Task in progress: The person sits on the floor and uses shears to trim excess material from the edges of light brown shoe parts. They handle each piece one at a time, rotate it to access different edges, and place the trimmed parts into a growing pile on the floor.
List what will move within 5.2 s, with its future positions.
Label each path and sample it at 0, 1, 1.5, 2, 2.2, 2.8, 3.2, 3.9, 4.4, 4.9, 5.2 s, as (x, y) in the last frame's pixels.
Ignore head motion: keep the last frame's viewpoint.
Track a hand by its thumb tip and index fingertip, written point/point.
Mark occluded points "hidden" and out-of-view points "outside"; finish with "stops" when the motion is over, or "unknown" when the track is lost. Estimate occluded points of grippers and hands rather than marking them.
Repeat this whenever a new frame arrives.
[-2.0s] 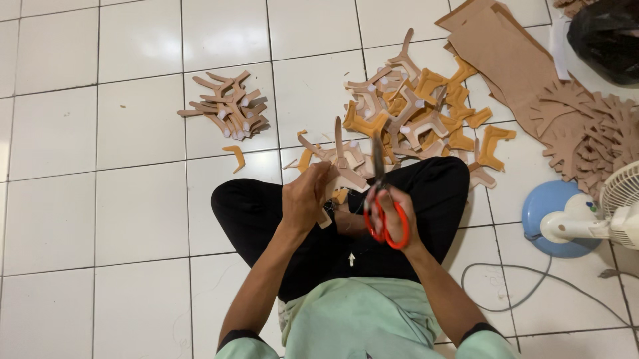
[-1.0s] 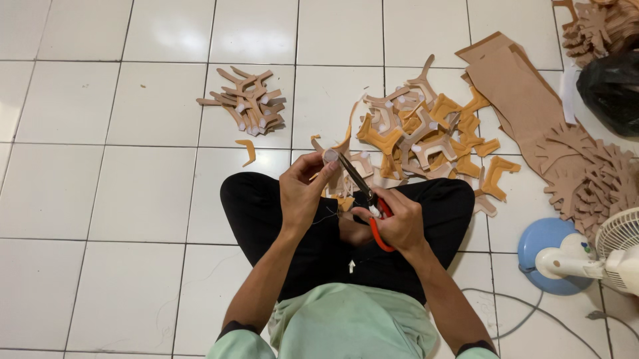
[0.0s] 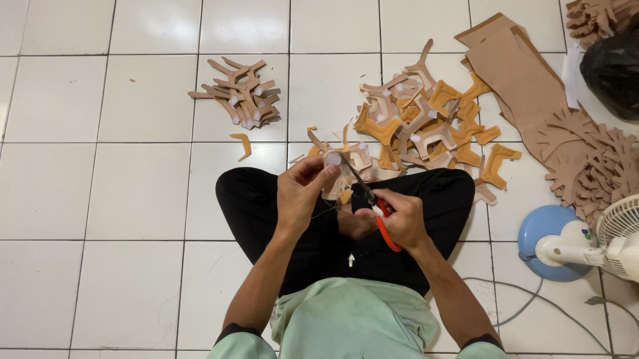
red-handled shears: (372, 199) (367, 202) (383, 182) (385, 182) (363, 220) (388, 176) (371, 182) (370, 215) (387, 200) (374, 193) (362, 213)
light brown Y-shaped shoe part: (340, 162) (335, 164) (338, 163) (331, 146) (318, 141) (356, 171) (359, 175) (339, 182) (343, 180) (316, 166) (290, 165)
left hand: (334, 170)/(332, 159) (330, 173)/(325, 165) (347, 180)/(338, 167) (337, 174)/(338, 174) (324, 165)/(324, 165) (351, 198)/(350, 197) (361, 176)/(356, 163) (334, 168)/(334, 165) (328, 165)/(328, 161) (347, 167)/(344, 157) (323, 159)/(315, 149)
right hand: (356, 213)/(373, 194) (351, 212)/(368, 193) (355, 182)/(365, 174) (359, 192)/(367, 182) (365, 220)/(353, 228) (364, 180)/(372, 170) (357, 177)/(382, 160) (377, 219)/(363, 224) (363, 208)/(373, 198) (360, 195)/(381, 178) (367, 216)/(350, 218)

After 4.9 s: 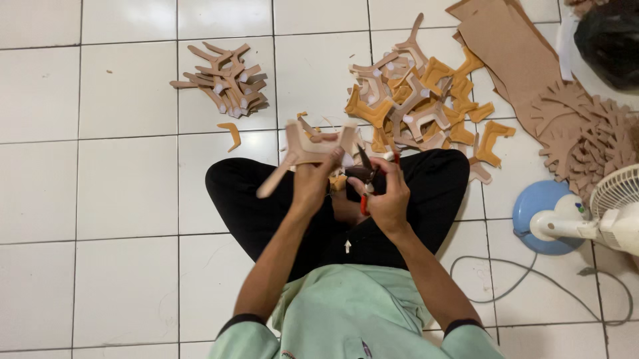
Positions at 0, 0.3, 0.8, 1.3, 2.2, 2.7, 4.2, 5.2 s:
red-handled shears: (367, 177) (357, 198) (362, 204) (364, 192) (368, 195) (359, 201) (367, 201) (368, 208)
light brown Y-shaped shoe part: (308, 153) (281, 152) (284, 157) (307, 171) (302, 119) (331, 118) (336, 120) (334, 145)
left hand: (339, 152)/(336, 142) (314, 145)/(306, 135) (320, 152)/(317, 137) (337, 163)/(334, 152) (308, 143)/(299, 128) (320, 156)/(317, 129) (339, 167)/(333, 145) (324, 147)/(322, 131)
right hand: (354, 180)/(375, 161) (362, 201)/(345, 203) (361, 207)/(353, 217) (363, 192)/(350, 201) (358, 200)/(354, 195) (355, 209)/(347, 207) (362, 197)/(351, 203) (365, 205)/(356, 218)

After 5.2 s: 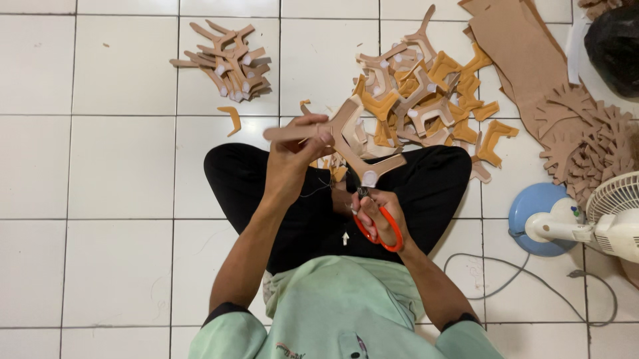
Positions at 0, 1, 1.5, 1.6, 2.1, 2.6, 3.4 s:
red-handled shears: (367, 201) (367, 183) (370, 179) (368, 181) (374, 198) (365, 204) (376, 185)
light brown Y-shaped shoe part: (337, 135) (306, 138) (310, 128) (313, 131) (321, 145) (321, 160) (257, 112)
left hand: (328, 136)/(326, 120) (317, 134)/(323, 135) (325, 137)/(321, 131) (325, 137)/(318, 128) (328, 161)/(312, 143) (326, 158)/(320, 141) (265, 121)/(249, 99)
right hand: (365, 197)/(355, 211) (364, 189)/(355, 189) (366, 184)/(358, 191) (367, 189)/(356, 186) (370, 210)/(372, 214) (363, 212)/(354, 215) (372, 186)/(365, 200)

